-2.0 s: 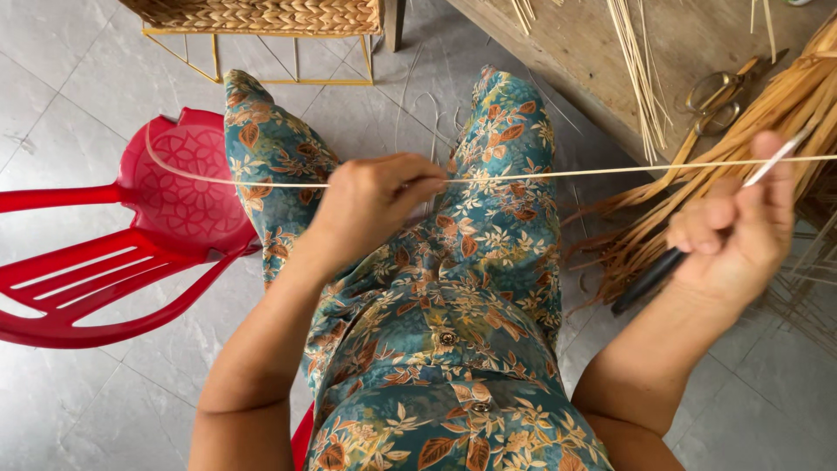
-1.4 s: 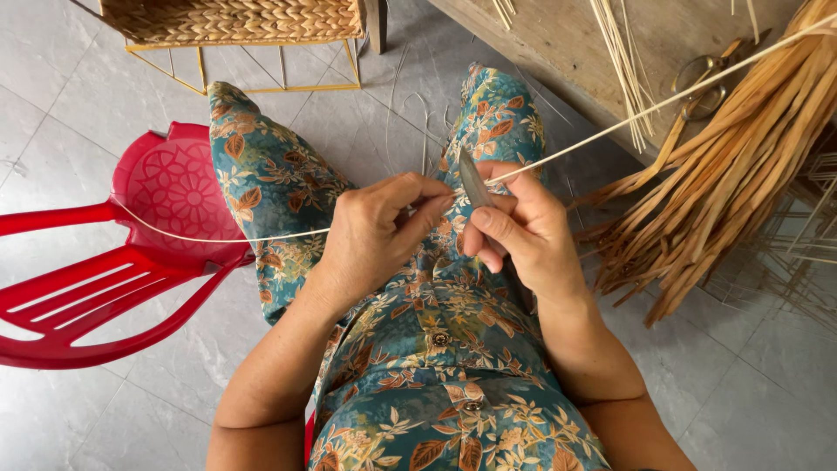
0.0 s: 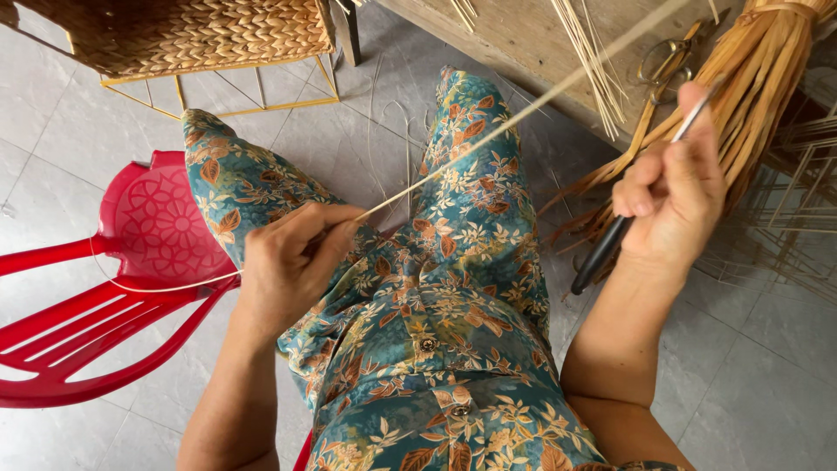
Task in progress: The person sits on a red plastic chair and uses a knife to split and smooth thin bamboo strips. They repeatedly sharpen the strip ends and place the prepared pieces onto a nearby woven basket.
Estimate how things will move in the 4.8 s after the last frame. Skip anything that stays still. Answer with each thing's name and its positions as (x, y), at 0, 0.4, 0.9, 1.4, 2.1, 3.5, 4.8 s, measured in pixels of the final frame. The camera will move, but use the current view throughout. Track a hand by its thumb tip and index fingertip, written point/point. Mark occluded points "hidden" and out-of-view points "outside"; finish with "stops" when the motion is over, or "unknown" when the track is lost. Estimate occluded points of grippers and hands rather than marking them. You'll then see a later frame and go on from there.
black-handled knife: (643, 194) (597, 208) (531, 218) (455, 226) (559, 202) (495, 213) (464, 223)
long thin bamboo strip: (366, 215) (397, 193) (449, 195) (443, 192) (446, 206) (449, 199) (478, 179)
left hand: (351, 228)/(355, 216) (397, 198)/(403, 184) (432, 210)/(434, 195) (412, 216)/(410, 205) (383, 235)/(386, 224) (415, 223)/(419, 209) (422, 213)/(420, 201)
right hand: (684, 147)/(692, 102) (607, 157)/(612, 121) (520, 185)/(505, 146) (443, 218)/(431, 188) (564, 164)/(548, 152) (483, 205)/(473, 174) (460, 217)/(448, 183)

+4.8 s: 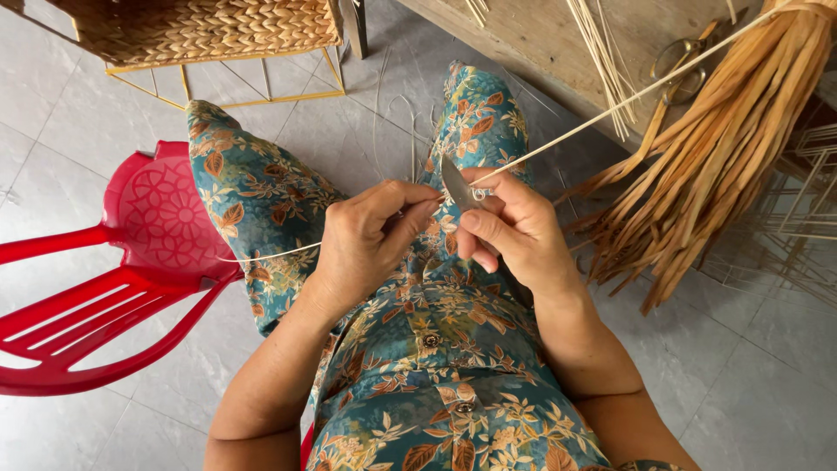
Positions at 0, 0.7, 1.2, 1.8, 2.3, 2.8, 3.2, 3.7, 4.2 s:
black-handled knife: (473, 220) (606, 184) (492, 208) (491, 202) (520, 193) (487, 205) (495, 190) (481, 204) (456, 224)
long thin bamboo strip: (490, 175) (498, 171) (501, 157) (483, 160) (444, 186) (429, 186) (436, 184) (403, 192) (395, 188)
left hand: (433, 208)/(430, 196) (387, 220)/(391, 211) (407, 212)/(410, 196) (399, 216)/(404, 205) (413, 217)/(418, 201) (387, 233)/(391, 218) (382, 240)/(384, 223) (353, 244)/(359, 239) (367, 228)/(363, 213)
right hand: (470, 214)/(459, 179) (623, 136)/(614, 106) (483, 200)/(468, 159) (490, 188)/(472, 164) (513, 180)/(495, 126) (473, 186)/(453, 151) (486, 170)/(465, 146) (463, 174)/(447, 145) (439, 196)/(429, 164)

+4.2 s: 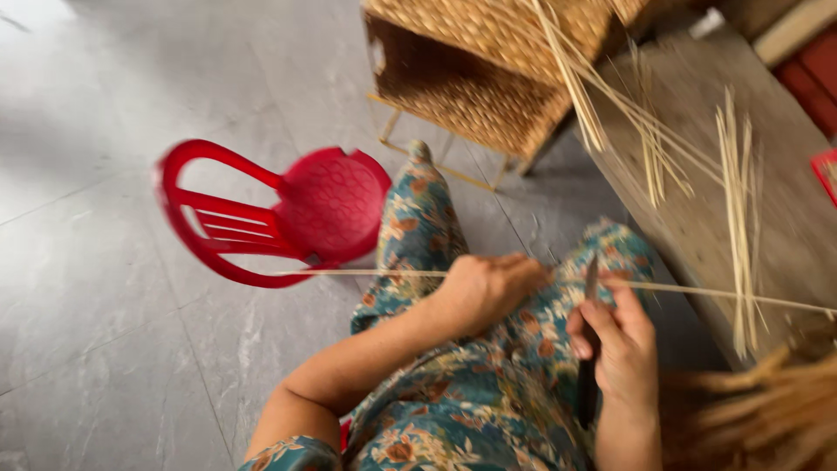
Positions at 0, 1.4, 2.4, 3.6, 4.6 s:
black-handled knife: (587, 334) (631, 322) (792, 412) (743, 194) (618, 88)
long thin bamboo strip: (569, 279) (607, 292) (538, 247) outside (499, 6)
left hand: (540, 290)/(545, 278) (528, 284)/(546, 276) (504, 232)/(520, 223) (498, 243)/(508, 239) (504, 249)/(506, 248)
right hand: (590, 305)/(593, 280) (642, 321)/(641, 294) (757, 371)/(763, 364) (711, 155)/(712, 148) (604, 91)/(606, 90)

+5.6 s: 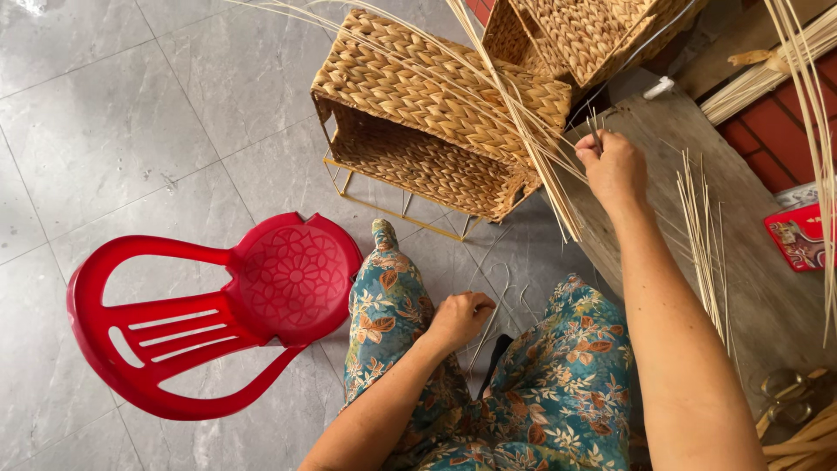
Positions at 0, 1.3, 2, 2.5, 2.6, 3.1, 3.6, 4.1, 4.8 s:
black-handled knife: (599, 147) (573, 131) (572, 125) (572, 138) (571, 139) (584, 136) (624, 331) (570, 399) (559, 380)
bunch of long bamboo strips: (471, 102) (489, 68) (452, 85) (437, 95) (438, 95) (439, 92) (462, 72) stops
left hand: (489, 308)/(490, 306) (490, 311)/(491, 307) (487, 309)/(487, 303) (486, 310)/(487, 304) (487, 310)/(486, 304) (484, 309)/(485, 304) (483, 303)/(485, 299) (550, 345)/(559, 331) (629, 415)/(647, 403)
right hand: (581, 151)/(582, 149) (563, 130)/(568, 131) (565, 123)/(568, 126) (567, 143)/(570, 140) (565, 145)/(568, 140) (575, 144)/(584, 125) (619, 276)/(599, 263) (568, 365)/(548, 340) (561, 346)/(539, 326)

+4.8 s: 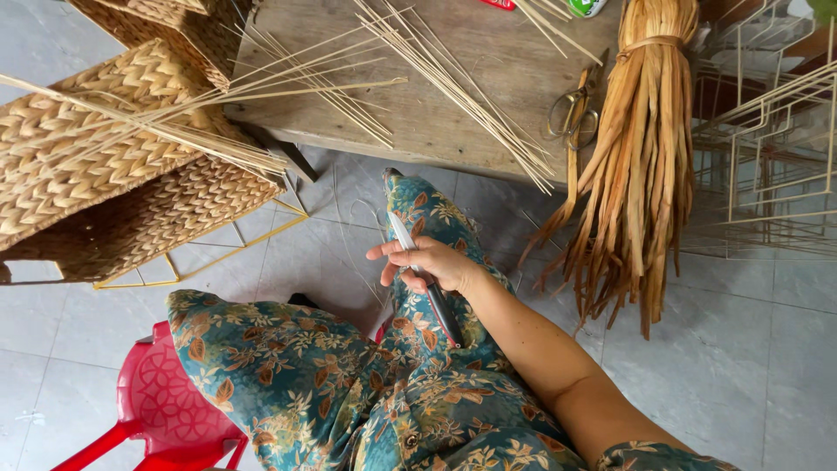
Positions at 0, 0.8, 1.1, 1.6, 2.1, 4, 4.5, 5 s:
black-handled knife: (424, 277) (415, 276) (417, 271) (449, 182) outside hidden (427, 362) (491, 321)
left hand: (288, 396)/(274, 384) (307, 330)/(292, 322) (300, 273)/(289, 265) (327, 242)/(328, 234) (349, 224)/(350, 219) (370, 278)/(368, 260) (236, 424)/(253, 394) (135, 457)/(135, 431)
right hand: (393, 258)/(372, 257) (383, 258)/(360, 257) (384, 247)/(364, 249) (422, 157)/(404, 158) outside unknown

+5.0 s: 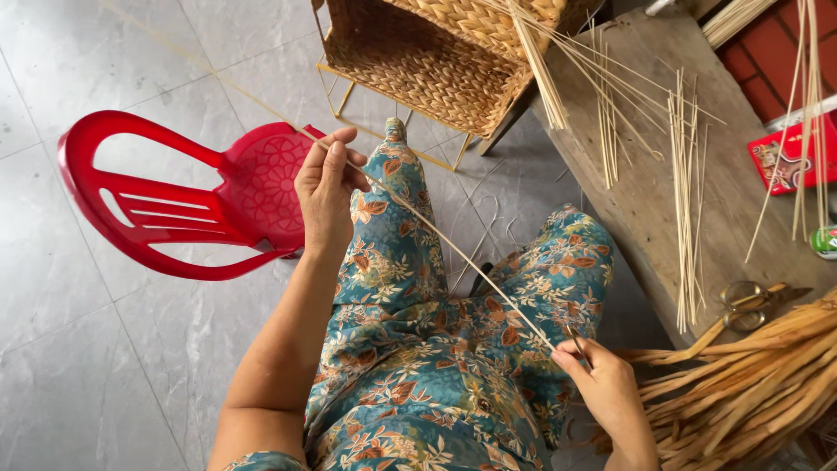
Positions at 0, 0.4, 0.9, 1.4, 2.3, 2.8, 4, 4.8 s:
black-handled knife: (582, 356) (587, 344) (736, 380) (658, 336) (630, 354) stops
long thin bamboo strip: (360, 170) (390, 210) (415, 236) (431, 232) (457, 239) stops
left hand: (336, 150)/(350, 137) (407, 194)/(397, 168) (557, 286)/(599, 268) (602, 295)/(636, 282) (620, 285)/(642, 272) (620, 284)/(644, 268) (618, 282)/(641, 271) (614, 279)/(642, 270)
right hand: (559, 354)/(562, 350) (566, 339)/(571, 330) (682, 320)/(689, 306) (642, 305)/(629, 279) (671, 330)/(653, 272) (671, 330)/(654, 275) (666, 328)/(649, 275) (664, 326)/(647, 273)

